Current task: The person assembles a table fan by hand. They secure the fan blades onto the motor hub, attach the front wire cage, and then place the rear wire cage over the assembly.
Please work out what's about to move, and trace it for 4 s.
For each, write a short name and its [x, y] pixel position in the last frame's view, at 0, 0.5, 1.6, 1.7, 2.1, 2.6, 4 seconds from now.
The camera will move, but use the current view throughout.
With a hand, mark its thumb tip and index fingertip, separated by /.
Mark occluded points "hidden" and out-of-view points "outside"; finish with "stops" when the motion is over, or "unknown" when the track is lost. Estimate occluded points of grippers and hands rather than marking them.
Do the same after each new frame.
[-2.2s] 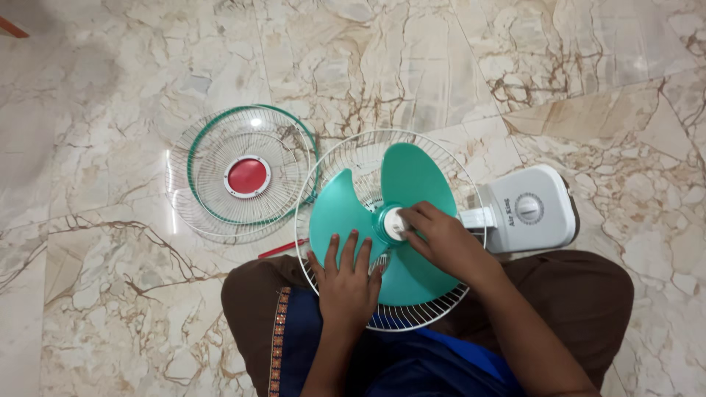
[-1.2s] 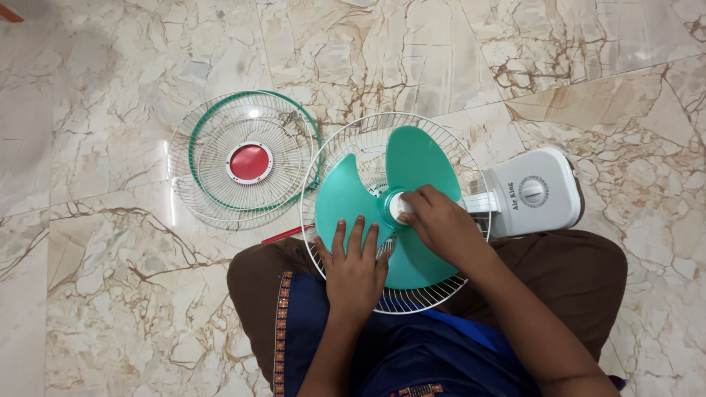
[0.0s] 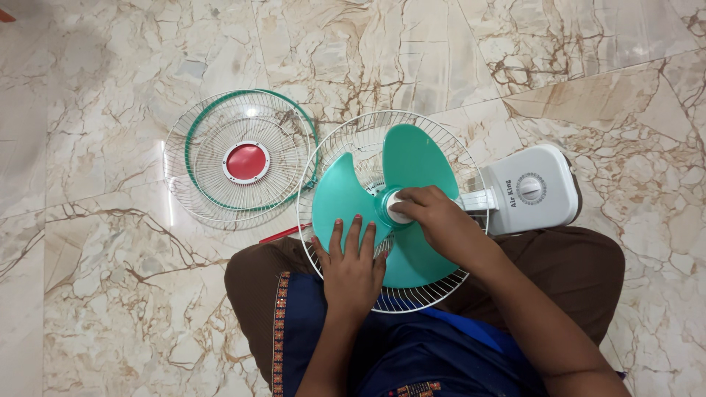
white blade locking knob: [399, 206] [399, 206] [402, 205] [401, 203] [412, 198] stops
table fan with green blades: [416, 208] [416, 208] [416, 208] [416, 208] [430, 203] stops
left hand: [383, 254]/[371, 225] [383, 255]/[371, 225] [384, 251]/[372, 223] [385, 249]/[372, 222] [407, 228]/[387, 194] [419, 234]/[400, 182] [415, 225]/[399, 177]
right hand: [417, 217]/[396, 203] [415, 219]/[396, 216] [405, 213]/[408, 193] [409, 213]/[406, 192] [415, 212]/[416, 177] [419, 209]/[407, 186] [413, 209]/[417, 170]

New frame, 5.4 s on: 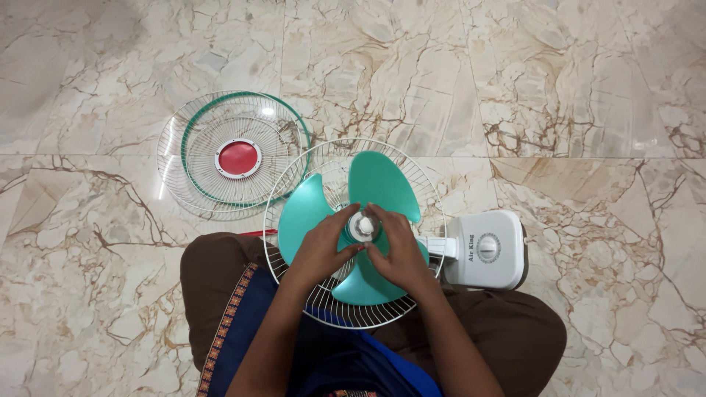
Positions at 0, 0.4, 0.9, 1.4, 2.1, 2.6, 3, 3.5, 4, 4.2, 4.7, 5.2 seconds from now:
left hand: [363, 250]/[356, 205] [363, 252]/[357, 207] [362, 257]/[359, 209] [361, 257]/[358, 209] [362, 260]/[360, 211] stops
right hand: [367, 246]/[371, 206] [369, 241]/[370, 208] [375, 252]/[365, 220] [373, 243]/[366, 215] [364, 240]/[364, 218] [368, 245]/[368, 215] [368, 247]/[373, 209] [370, 251]/[373, 215] [367, 249]/[372, 219] [376, 248]/[360, 223] [374, 247]/[377, 212] [363, 246]/[374, 218]

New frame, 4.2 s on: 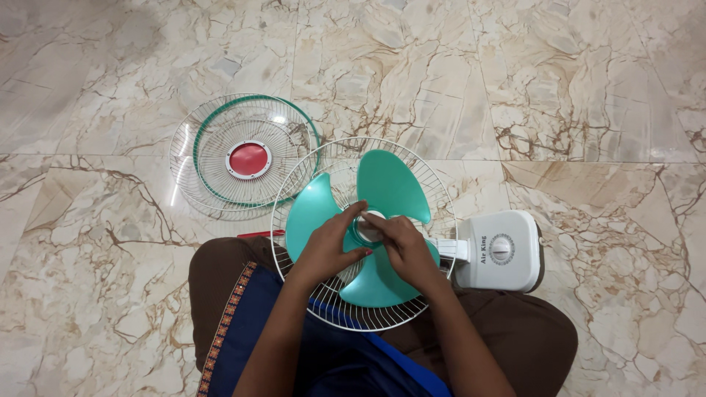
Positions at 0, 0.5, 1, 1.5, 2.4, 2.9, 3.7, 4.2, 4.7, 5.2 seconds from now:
left hand: [369, 257]/[364, 203] [369, 256]/[362, 201] [368, 256]/[362, 201] [368, 261]/[365, 203] [369, 263]/[367, 206] [368, 265]/[366, 207] [368, 266]/[366, 208] [369, 265]/[365, 207] [338, 228]/[331, 191] [272, 210]/[266, 200]
right hand: [381, 239]/[365, 212] [379, 237]/[382, 202] [368, 236]/[379, 207] [376, 237]/[370, 217] [372, 238]/[369, 220] [368, 236]/[371, 220] [368, 240]/[370, 222] [369, 241]/[367, 221] [364, 235]/[366, 213] [371, 234]/[374, 208]

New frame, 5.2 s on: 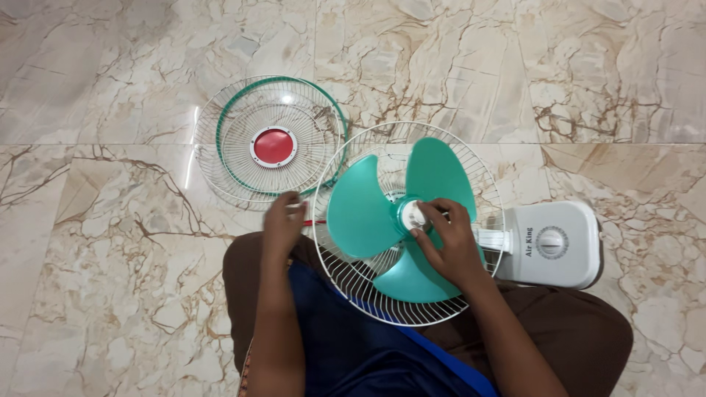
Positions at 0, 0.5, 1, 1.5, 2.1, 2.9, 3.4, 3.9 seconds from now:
green plastic rim ring: [281, 137] [281, 134] [280, 151] [233, 119] [78, 109] [405, 215] [416, 216] [406, 217]
left hand: [304, 205]/[296, 195] [325, 198]/[324, 183] [323, 199]/[320, 195] [276, 168]/[265, 161] [164, 205]/[150, 204] [282, 241]/[303, 233] [328, 248]/[311, 223] [314, 240]/[299, 219]
right hand: [415, 232]/[419, 205] [417, 236]/[424, 208] [418, 235]/[424, 207] [418, 237]/[424, 211] [427, 231]/[436, 206] [498, 203]/[505, 187] [512, 206]/[515, 196] [500, 208]/[501, 196]

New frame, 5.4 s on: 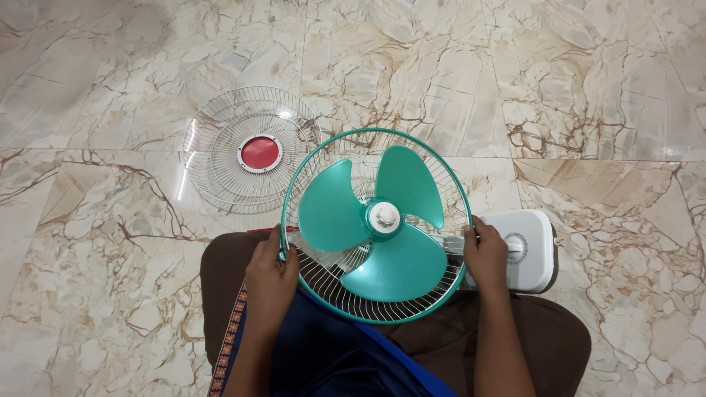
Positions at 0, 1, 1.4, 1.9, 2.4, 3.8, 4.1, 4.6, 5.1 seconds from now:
table fan with green blades: [402, 228] [402, 228] [402, 228] [402, 228] [400, 235] [401, 242] stops
left hand: [292, 250]/[279, 224] [294, 253]/[280, 225] [293, 252]/[283, 227] [303, 264]/[270, 233] [340, 313]/[302, 277] [334, 299]/[306, 251] [328, 284]/[302, 234] [336, 293]/[291, 262] [346, 317]/[353, 308]
right hand: [467, 227]/[470, 216] [468, 228]/[473, 217] [469, 229]/[473, 217] [469, 232]/[473, 219] [463, 261]/[472, 243] [435, 299]/[436, 300] [405, 322]/[404, 314] [407, 317]/[402, 312] [405, 324]/[399, 316]

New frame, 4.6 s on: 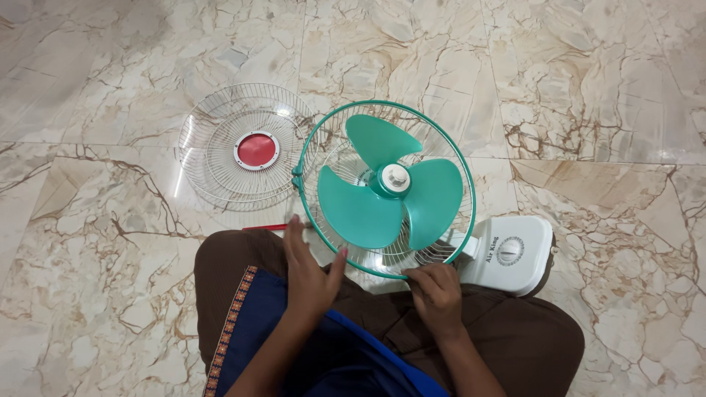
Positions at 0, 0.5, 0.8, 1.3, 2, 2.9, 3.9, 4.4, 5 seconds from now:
left hand: [344, 252]/[302, 219] [354, 277]/[360, 268] [353, 278]/[359, 270] [353, 279]/[359, 271] [352, 278]/[361, 269] [329, 265]/[338, 256] [309, 242]/[294, 219] [310, 210]/[284, 188] [299, 182]/[292, 168]
right hand: [412, 279]/[408, 272] [410, 286]/[405, 277] [409, 289]/[403, 279] [386, 289]/[385, 279] [387, 287]/[384, 277] [388, 286]/[385, 277] [386, 287]/[386, 277] [392, 284]/[400, 266] [473, 194]/[477, 183]

